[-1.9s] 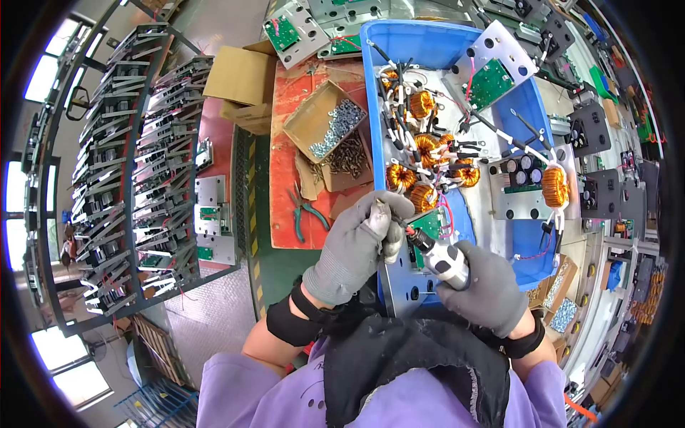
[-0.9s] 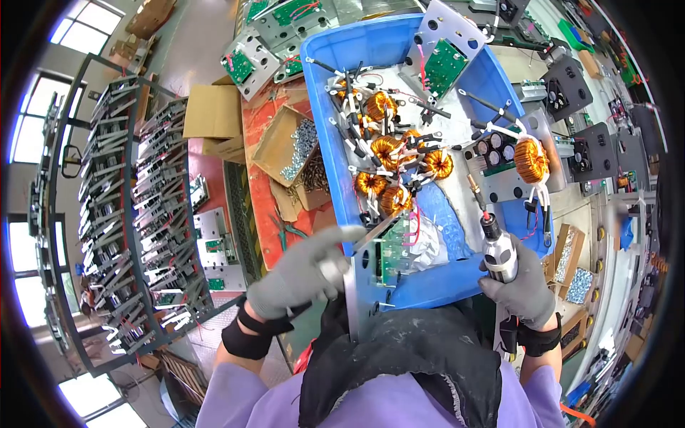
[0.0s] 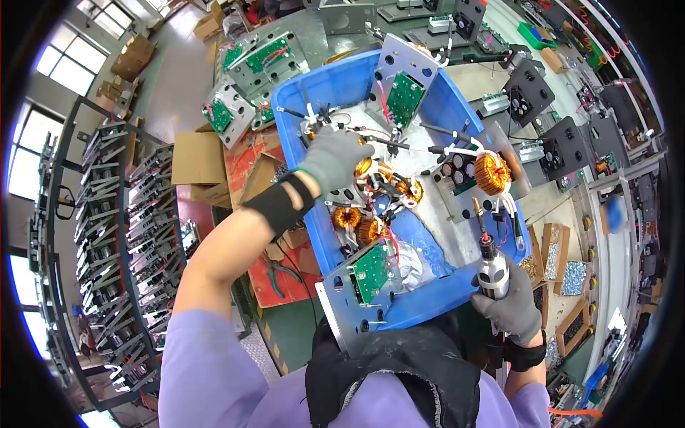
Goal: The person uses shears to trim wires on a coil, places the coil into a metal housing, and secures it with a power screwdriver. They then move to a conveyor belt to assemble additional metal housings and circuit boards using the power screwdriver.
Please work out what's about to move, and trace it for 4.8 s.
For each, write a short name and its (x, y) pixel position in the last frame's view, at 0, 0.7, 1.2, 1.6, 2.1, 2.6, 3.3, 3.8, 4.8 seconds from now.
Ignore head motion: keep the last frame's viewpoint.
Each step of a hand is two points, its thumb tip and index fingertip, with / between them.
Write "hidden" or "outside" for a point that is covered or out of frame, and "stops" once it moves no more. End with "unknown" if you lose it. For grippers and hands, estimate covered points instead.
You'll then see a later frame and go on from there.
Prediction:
power screwdriver: (492, 272) (443, 283) (423, 295) (421, 292) (418, 290) (428, 288) (422, 288) (419, 284) (416, 289)
copper coil with wire leads: (360, 163) (255, 313) (295, 316) (319, 302) (306, 300) (295, 306) (296, 312) (298, 315) (297, 320)
left hand: (348, 173)/(364, 156) (276, 338)/(250, 292) (286, 327)/(282, 308) (314, 332)/(311, 306) (307, 290)/(312, 278) (317, 303)/(304, 283) (318, 312)/(307, 290) (318, 316)/(309, 296) (261, 208)/(261, 204)
right hand: (473, 297)/(479, 266) (443, 309)/(440, 283) (434, 312)/(429, 291) (427, 309)/(423, 288) (423, 302)/(421, 287) (431, 295)/(421, 281) (427, 291)/(415, 278) stops

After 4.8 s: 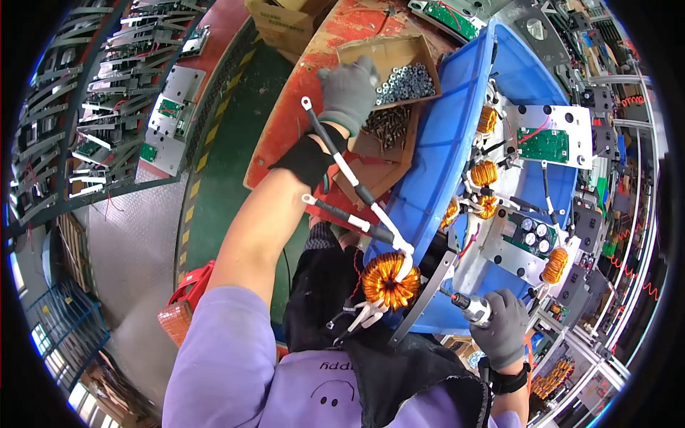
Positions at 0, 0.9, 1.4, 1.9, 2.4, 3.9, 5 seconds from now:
power screwdriver: (475, 310) (478, 308) (478, 332) (472, 332) (472, 333) stops
metal housing plate with green circuit board: (427, 287) (412, 318) (478, 268) (444, 324) (440, 320) (441, 306) (444, 306)
copper coil with wire leads: (391, 281) (391, 281) (433, 302) (437, 317) (425, 310) (410, 290) (410, 288)
left hand: (367, 81)/(368, 77) (421, 274)/(415, 268) (476, 316)/(471, 309) (455, 289)/(458, 283) (444, 286)/(444, 277) (438, 279)/(435, 266) (433, 284)/(431, 273)
right hand: (478, 317)/(488, 301) (475, 315)/(485, 297) (475, 343)/(488, 324) (462, 345)/(477, 325) (459, 345)/(475, 326) (460, 344)/(477, 329) (468, 346)/(484, 329)

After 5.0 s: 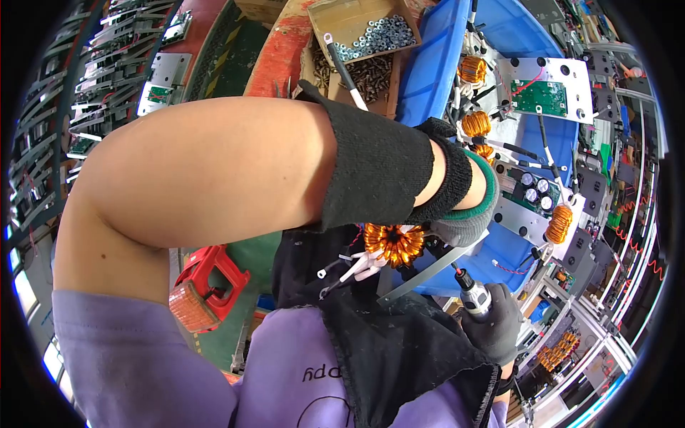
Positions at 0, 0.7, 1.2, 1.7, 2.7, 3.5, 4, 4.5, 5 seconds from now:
power screwdriver: (475, 297) (482, 295) (481, 294) (480, 301) (482, 291) (476, 284) (474, 283) (491, 298) (459, 284)
metal housing plate with green circuit board: (437, 263) (431, 267) (428, 269) (424, 270) (427, 267) (433, 235) stops
copper coil with wire leads: (394, 241) (395, 240) (396, 239) (395, 238) (398, 238) (391, 222) stops
left hand: (421, 237)/(421, 227) (420, 232)/(425, 224) (416, 231)/(423, 223) (414, 224)/(420, 218) (416, 224)/(435, 217) (421, 51)/(427, 46) (363, 90)/(357, 87) (334, 45)/(344, 38) (455, 245)/(424, 217)
right hand: (467, 310)/(483, 290) (480, 309)/(494, 288) (479, 312)/(490, 291) (470, 322)/(479, 297) (487, 309)/(498, 278) (480, 300)/(495, 271) (478, 300)/(498, 272) (481, 308)/(509, 285) (450, 304)/(485, 267)

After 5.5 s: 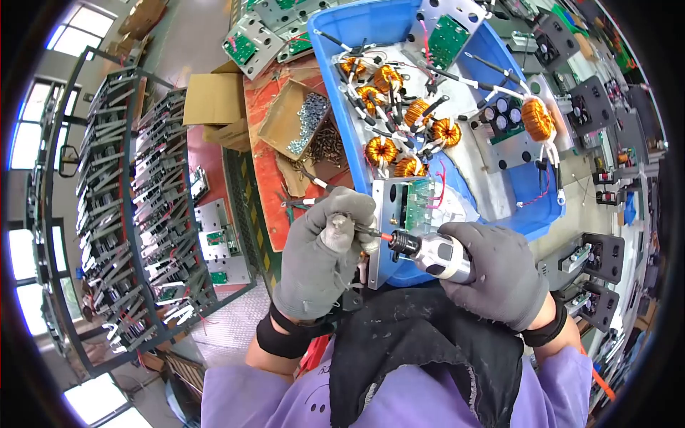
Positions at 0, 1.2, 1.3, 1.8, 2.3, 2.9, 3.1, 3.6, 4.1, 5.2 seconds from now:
power screwdriver: (441, 256) (487, 278) (483, 278) (474, 275) (470, 270) (458, 270) stops
metal housing plate with green circuit board: (396, 219) (435, 220) (430, 221) (425, 222) (422, 226) (380, 211) stops
green-handled pliers: (290, 205) (290, 205) (290, 205) (290, 205) (290, 205) (290, 205) (290, 205) (250, 196) (273, 138) (237, 201)
left hand: (341, 222)/(369, 203) (410, 241)/(418, 217) (405, 237)/(413, 216) (407, 238)/(409, 216) (396, 230)/(401, 212) (312, 209)/(304, 180) (294, 220)/(280, 217) (256, 207)/(260, 200) (279, 156)/(273, 144) (247, 226)/(247, 222)
right hand: (450, 277)/(447, 229) (502, 291)/(500, 270) (498, 291)/(497, 270) (494, 283)/(493, 269) (494, 272)/(493, 261) (466, 285)/(467, 258) (462, 288)/(462, 259) (459, 289)/(463, 257) (460, 291)/(464, 259) (456, 289)/(458, 257)

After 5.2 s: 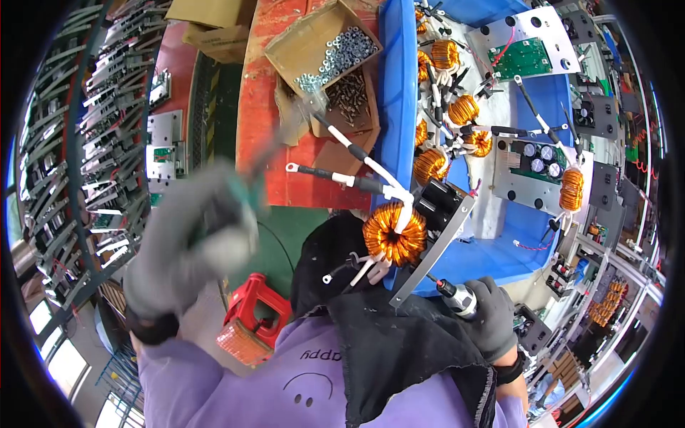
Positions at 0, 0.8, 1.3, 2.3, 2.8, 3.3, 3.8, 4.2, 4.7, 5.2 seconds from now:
power screwdriver: (460, 300) (472, 297) (474, 294) (476, 288) (481, 284) (485, 287) (490, 281) (488, 284) (480, 281) (476, 277)
green-handled pliers: (248, 182) (362, 301) (367, 300) (371, 301) (372, 289) (373, 279) (376, 285) (379, 284) (372, 285) (364, 282)
left hand: (256, 230)/(250, 211) (360, 326)/(336, 315) (358, 327)/(336, 309) (368, 329)/(354, 313) (360, 320)/(348, 300) (349, 317)/(345, 295) (360, 318)/(352, 297) (354, 318)/(352, 300) (350, 312)/(345, 288) (354, 317)/(349, 286)
right hand: (452, 315)/(466, 288) (463, 309)/(476, 281) (476, 307)/(478, 276) (463, 299)/(476, 267) (475, 291)/(483, 258) (476, 290)/(486, 259) (488, 288)/(494, 251) (480, 292)/(491, 256) (488, 287)/(492, 257) (492, 283)/(497, 268)

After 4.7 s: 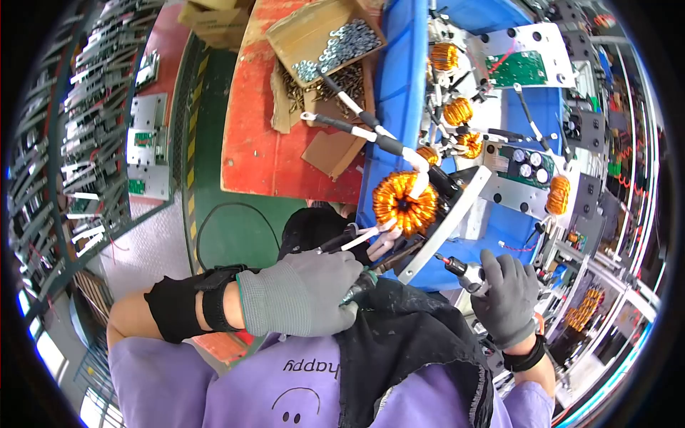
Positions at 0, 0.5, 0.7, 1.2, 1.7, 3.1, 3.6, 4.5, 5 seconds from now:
power screwdriver: (472, 277) (468, 272) (478, 272) (468, 255) (492, 242) (465, 238) stops
metal housing plate with green circuit board: (446, 219) (446, 219) (446, 219) (446, 219) (442, 222) (496, 19) stops
green-handled pliers: (369, 278) (358, 273) (291, 267) (278, 201) (272, 158) (272, 158) (272, 158) (272, 158) hidden
metal housing plate with green circuit board: hidden outside outside outside outside hidden outside hidden (461, 248)
left hand: (347, 306)/(340, 282) (352, 312)/(345, 279) (297, 306)/(283, 273) (326, 176)/(318, 155) (420, 205)/(413, 190) outside outside unknown
right hand: (481, 283)/(486, 254) (485, 279)/(491, 264) (492, 282)/(499, 265) (489, 261)/(486, 251) (470, 244)/(467, 238) (491, 261)/(495, 248) (490, 257)/(492, 245) (491, 259)/(492, 246) (499, 258)/(511, 243)

